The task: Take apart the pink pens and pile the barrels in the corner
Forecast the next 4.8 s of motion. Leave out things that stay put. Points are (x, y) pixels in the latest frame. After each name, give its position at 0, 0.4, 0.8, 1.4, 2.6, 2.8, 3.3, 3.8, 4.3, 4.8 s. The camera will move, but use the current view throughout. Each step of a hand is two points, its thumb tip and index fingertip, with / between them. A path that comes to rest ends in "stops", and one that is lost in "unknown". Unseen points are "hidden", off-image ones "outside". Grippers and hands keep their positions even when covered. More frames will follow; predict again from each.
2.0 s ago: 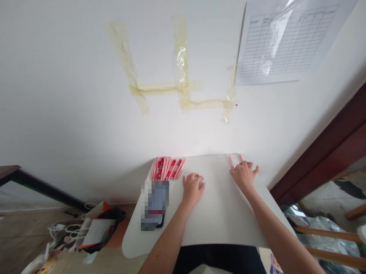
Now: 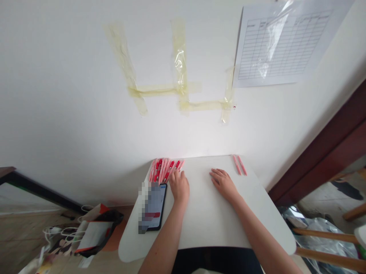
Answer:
pink pen barrel: (181, 166) (181, 167) (190, 170) (206, 179) (207, 178) stops
left hand: (183, 177)/(185, 173) (180, 176)/(181, 172) (185, 176)/(186, 175) (198, 180)/(200, 179) stops
right hand: (213, 179)/(209, 173) (213, 179)/(209, 173) (214, 179)/(210, 173) (214, 178)/(212, 178) (217, 176)/(214, 176) (218, 175)/(213, 175) (216, 177)/(215, 177) (217, 176)/(216, 176) (217, 176)/(216, 173) (217, 176)/(215, 171)

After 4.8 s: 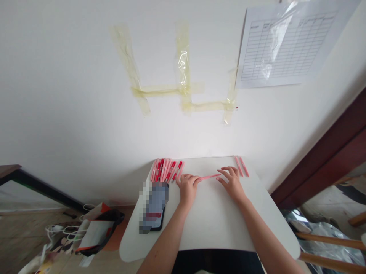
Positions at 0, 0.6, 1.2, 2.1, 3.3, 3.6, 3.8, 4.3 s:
pink pen barrel: (211, 177) (211, 177) (211, 178) (211, 177) (212, 176) (214, 175) (216, 174) (219, 172)
right hand: (219, 177)/(217, 172) (218, 178)/(217, 173) (218, 178)/(218, 177) (219, 177)/(218, 173) (220, 176)/(219, 175) (222, 174)/(220, 173) (223, 173)/(222, 172) (227, 172)/(224, 170)

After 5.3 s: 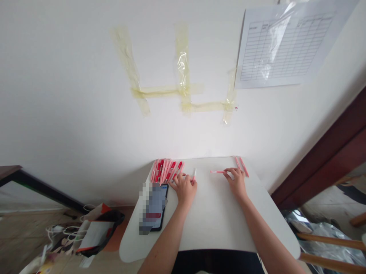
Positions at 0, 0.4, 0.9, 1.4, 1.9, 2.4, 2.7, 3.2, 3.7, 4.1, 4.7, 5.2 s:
pink pen barrel: (218, 172) (218, 173) (213, 179) (213, 180) (215, 177) (218, 173) (221, 174) (223, 180) (220, 181) (221, 181) hidden hidden
small pink pen end plug: hidden hidden (204, 183) (204, 184) (205, 196) stops
left hand: (193, 180)/(192, 182) (195, 181)/(194, 178) (202, 186)/(203, 184) (202, 186)/(203, 185) (205, 188)/(205, 182) (203, 187)/(203, 185) (203, 186)/(203, 185) (203, 186)/(204, 185) (203, 187)/(204, 186) (204, 187)/(205, 186) (206, 189)/(204, 186) (209, 201)/(204, 191)
right hand: (225, 173)/(224, 172) (224, 173)/(223, 171) (220, 177)/(216, 174) (220, 176)/(216, 174) (222, 175)/(219, 172) (223, 174)/(223, 173) (227, 172)/(226, 170) (221, 175)/(221, 172) (220, 177)/(222, 176) (220, 176)/(223, 176) (212, 185)/(211, 182) (215, 182)/(214, 179)

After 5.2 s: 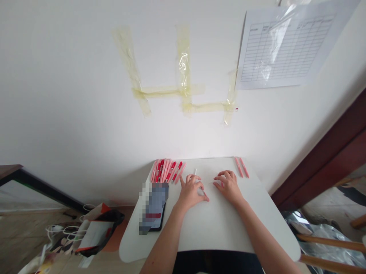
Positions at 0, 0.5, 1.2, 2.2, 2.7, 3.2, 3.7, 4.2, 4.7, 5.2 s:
white pen refill: (196, 171) (196, 171) (196, 171) (196, 171) (196, 171) (196, 171) (196, 171) (196, 173) (195, 173) (205, 175)
small pink pen end plug: (205, 195) (203, 192) (205, 190) (208, 187) (208, 187) (213, 181) stops
left hand: (209, 201)/(204, 192) (206, 195)/(202, 189) (205, 190)/(205, 190) (206, 187)/(206, 187) (207, 187)/(207, 186) (203, 185)/(203, 181) (202, 185)/(203, 181) (196, 181)/(197, 179) (194, 181)/(193, 181) (196, 182)/(196, 181)
right hand: (216, 182)/(214, 180) (216, 182)/(216, 183) (218, 181)/(220, 185) (212, 187)/(210, 188) (213, 187)/(211, 188) (215, 182)/(216, 183) (215, 183)/(214, 183) (216, 182)/(216, 182) (216, 182)/(216, 180) (219, 179)/(217, 174)

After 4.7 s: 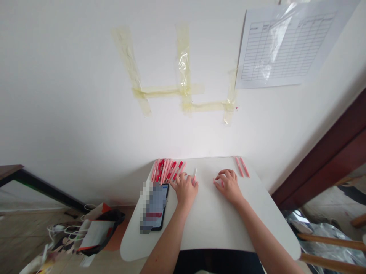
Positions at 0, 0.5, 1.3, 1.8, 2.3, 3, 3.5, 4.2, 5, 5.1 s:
pink pen cap section: (194, 180) (197, 180) (197, 179) (194, 177) (193, 177) (194, 177) (194, 177) (198, 179) (216, 172) (217, 171)
white pen refill: (196, 173) (205, 174) (211, 176) (213, 175) (208, 180) (206, 182) (210, 183) (209, 182) stops
right hand: (216, 181)/(216, 180) (219, 178)/(217, 174) (224, 173)/(221, 173) (224, 169)/(222, 170) (213, 171)/(210, 174) (206, 176)/(210, 176) (208, 176)/(211, 177) (207, 179)/(204, 174) (218, 172)/(217, 171) (219, 172)/(217, 172)

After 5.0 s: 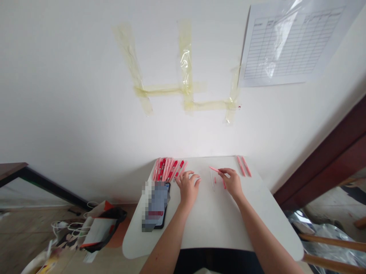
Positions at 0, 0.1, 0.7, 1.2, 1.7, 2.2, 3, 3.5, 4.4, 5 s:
pink pen cap section: (217, 171) (218, 170) (210, 175) (205, 177) (199, 179) (202, 180) (204, 181) (210, 181) stops
left hand: (198, 180)/(199, 178) (198, 181)/(199, 179) (202, 181)/(201, 172) (200, 180)/(201, 179) (200, 178)/(197, 181) (202, 180)/(198, 185) (200, 183)/(200, 184) (202, 184)/(202, 183) (207, 185)/(207, 184) (207, 182)/(206, 185)
right hand: (220, 171)/(218, 170) (220, 172)/(219, 171) (216, 175)/(214, 175) (215, 176)/(211, 176) (212, 180)/(210, 182) (210, 181)/(209, 183) (211, 182)/(209, 180) (222, 176)/(218, 174) (220, 178)/(218, 179) (218, 179)/(218, 180)

